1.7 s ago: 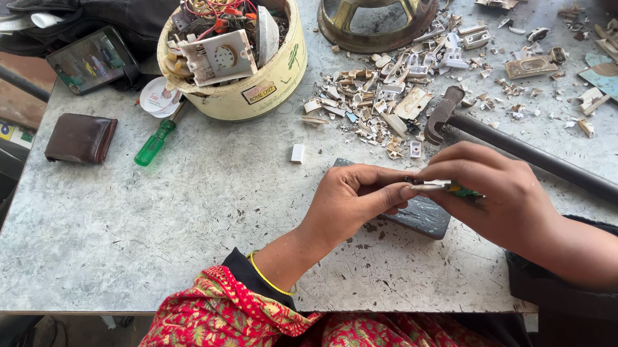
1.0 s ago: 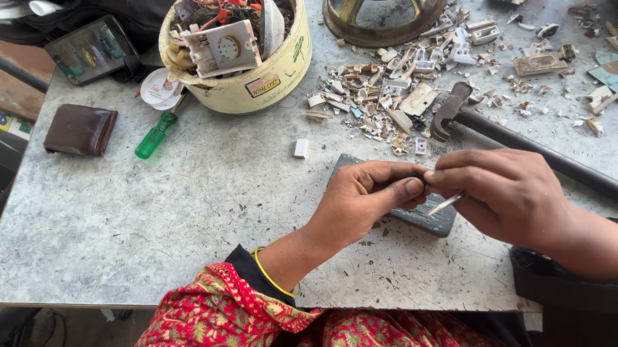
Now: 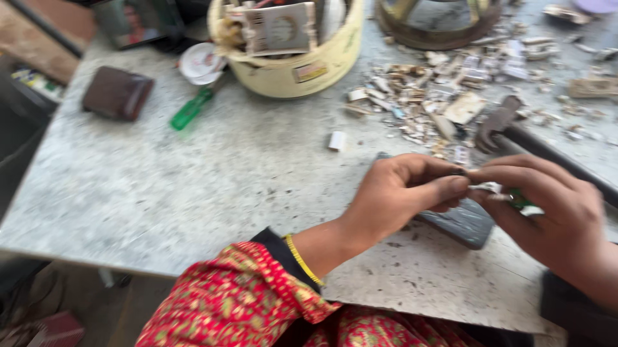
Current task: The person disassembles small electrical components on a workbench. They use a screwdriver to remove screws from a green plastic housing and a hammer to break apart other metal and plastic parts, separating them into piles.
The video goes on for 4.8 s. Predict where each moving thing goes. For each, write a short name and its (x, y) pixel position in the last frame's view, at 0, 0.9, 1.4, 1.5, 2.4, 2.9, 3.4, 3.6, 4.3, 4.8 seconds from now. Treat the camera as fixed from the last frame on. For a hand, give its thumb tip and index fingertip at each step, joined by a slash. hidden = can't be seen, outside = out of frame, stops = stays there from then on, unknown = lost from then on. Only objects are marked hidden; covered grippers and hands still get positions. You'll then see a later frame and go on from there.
green screwdriver with yellow collar: (514, 198) (526, 171) (525, 183) (522, 180) (507, 172) stops
claw hammer: (536, 149) (536, 149) (536, 149) (536, 149) (539, 141) (525, 160) (561, 134) (495, 164) (503, 171) (554, 134)
small black and metal component: (463, 174) (465, 165) (465, 174) (464, 175) (434, 173) (425, 172) (420, 171) (424, 173) (424, 176) (411, 161)
left hand: (458, 184)/(466, 181) (457, 178)/(467, 163) (457, 188)/(461, 171) (459, 195)/(462, 172) (438, 191)/(438, 169) (421, 183)/(424, 161) (420, 183)/(421, 159) (421, 184)/(424, 154) (427, 185)/(432, 151) (407, 162)/(413, 154)
right hand: (481, 197)/(481, 175) (493, 176)/(485, 162) (478, 189)/(481, 170) (475, 184)/(484, 172) (541, 160)/(557, 139) (534, 176)/(532, 147) (556, 165)/(544, 128) (515, 188)/(509, 162) (508, 196)/(492, 163) (547, 153)/(551, 120)

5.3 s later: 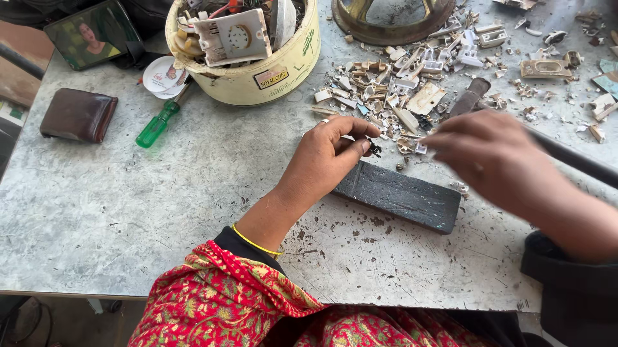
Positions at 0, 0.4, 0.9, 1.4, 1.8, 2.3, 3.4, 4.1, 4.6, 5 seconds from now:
small black and metal component: (373, 148) (411, 166) (412, 166) (421, 181) (426, 183) (438, 191) (431, 190) (421, 174) hidden hidden
small metal terminal piece: hidden hidden hidden hidden hidden hidden hidden (441, 172) (428, 182) hidden
left hand: (367, 145)/(374, 134) (369, 141)/(372, 107) (407, 180)/(409, 154) (416, 190)/(415, 172) (422, 202)/(419, 179) (428, 199)/(431, 187) (429, 197)/(434, 179) (414, 183)/(417, 169) (410, 44)/(407, 29) outside
right hand: (438, 161)/(422, 142) (423, 172)/(413, 159) (427, 171)/(421, 159) (429, 190)/(427, 171) (436, 193)/(431, 173) (433, 206)/(450, 196) (449, 199)/(440, 182) (461, 181)/(450, 168) (436, 191)/(432, 175) (440, 185)/(443, 174)

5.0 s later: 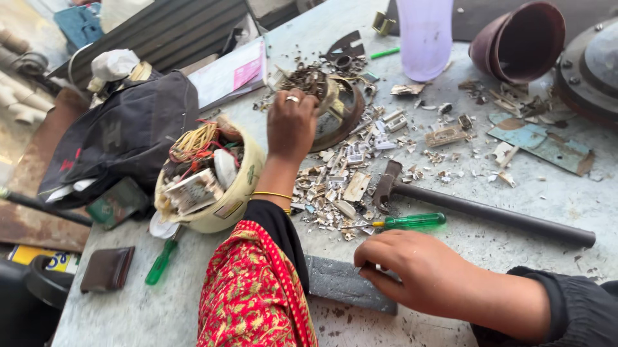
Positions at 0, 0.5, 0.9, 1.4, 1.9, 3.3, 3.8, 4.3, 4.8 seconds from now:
small metal terminal piece: hidden hidden hidden (373, 217) (366, 246) (323, 247) (336, 257) (341, 253) (336, 246)
left hand: (318, 109)/(313, 103) (315, 112)/(312, 104) (313, 111)/(309, 97) (331, 102)/(330, 94) (359, 256)/(362, 241) (320, 255)/(324, 234) (331, 267)/(337, 248) (335, 263)/(342, 245) (332, 255)/(338, 238)
right hand: (367, 277)/(366, 266) (372, 274)/(372, 263) (373, 274)/(372, 263) (381, 228)/(379, 209) (377, 250)/(375, 235) (390, 172)/(383, 159) (344, 83)/(347, 78) (339, 77)/(339, 71) (348, 76)/(344, 71)

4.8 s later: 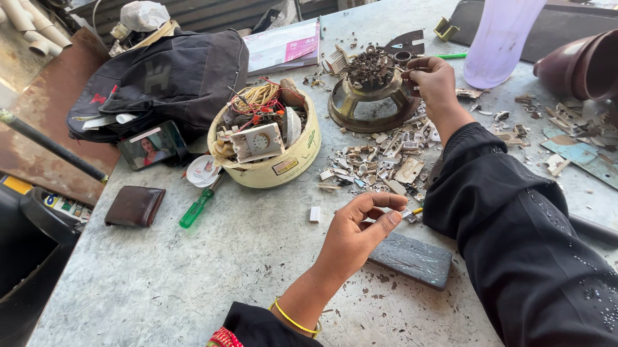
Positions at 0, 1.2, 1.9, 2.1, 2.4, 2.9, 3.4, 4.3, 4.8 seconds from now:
green screwdriver with yellow collar: (416, 211) (416, 211) (416, 211) (416, 211) (416, 211) (416, 211) (433, 211) (473, 191) (424, 244)
claw hammer: (589, 228) (589, 228) (589, 228) (589, 228) (589, 228) (490, 189) (480, 190) stops
dark gray rectangular block: (408, 258) (408, 258) (408, 258) (408, 258) (408, 258) (403, 261) (408, 286) (334, 241) (389, 256)
left hand: (400, 218)/(405, 205) (388, 212)/(394, 200) (306, 173)/(309, 159) (314, 173)/(316, 161) (332, 184)/(327, 171) (396, 285)/(394, 236) (393, 311)/(410, 261) (339, 272)/(337, 223) (414, 250)/(422, 228)
right hand: (411, 72)/(409, 65) (401, 72)/(406, 66) (307, 117)/(299, 109) (322, 112)/(314, 104) (429, 187)/(424, 164) (481, 199)/(483, 175) (455, 212)/(446, 197) (476, 202)/(474, 186) (439, 254)/(431, 230)

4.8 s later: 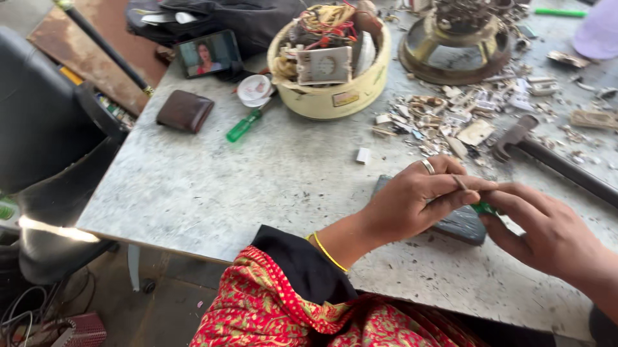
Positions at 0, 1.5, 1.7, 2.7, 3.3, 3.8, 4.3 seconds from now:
green screwdriver with yellow collar: (479, 203) (259, 156) stops
claw hammer: (555, 162) outside outside stops
small white plastic switch cap: (363, 155) (374, 154) (385, 151) (355, 140) (375, 136) (374, 217) (374, 217)
left hand: (477, 200)/(489, 182) (360, 166)/(359, 154) (377, 168)/(377, 155) (384, 152)/(384, 142) (379, 152)/(383, 141) outside outside
right hand: (485, 221)/(484, 195) outside (605, 124)/(607, 117) (518, 49)/(524, 43) outside outside (523, 27)/(514, 20)

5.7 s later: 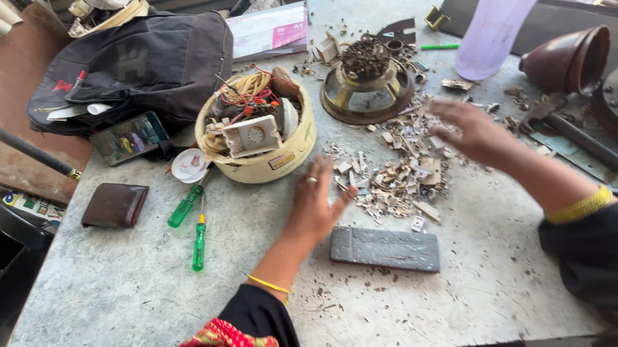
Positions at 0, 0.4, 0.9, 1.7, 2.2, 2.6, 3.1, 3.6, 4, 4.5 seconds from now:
claw hammer: (575, 133) (575, 133) (575, 133) (575, 133) (575, 133) (575, 133) (575, 133) (575, 133) (574, 122) (574, 112)
pile of broken plastic pieces: (396, 173) (408, 183) (410, 180) (413, 179) (418, 172) (413, 175) (397, 175) stops
flat broken switch plate: hidden hidden hidden hidden (437, 130) (430, 147) (419, 150) (390, 187) (393, 210) (387, 232)
left hand: (355, 191)/(330, 157) (385, 187)/(367, 153) (372, 183)/(376, 171) (380, 181)/(369, 151) (378, 181)/(369, 152) (382, 199)/(388, 181) (376, 187)/(376, 166) (384, 199)/(385, 180) (387, 213)/(392, 207) (379, 250)/(391, 241)
right hand: (425, 137)/(421, 112) (418, 163)/(402, 149) (436, 154)/(421, 142) (401, 157)/(392, 147) (467, 104)/(448, 90) (434, 145)/(424, 133) (431, 148)/(417, 136) (404, 186)/(401, 178) (488, 151)/(487, 134) (554, 136)/(569, 131)

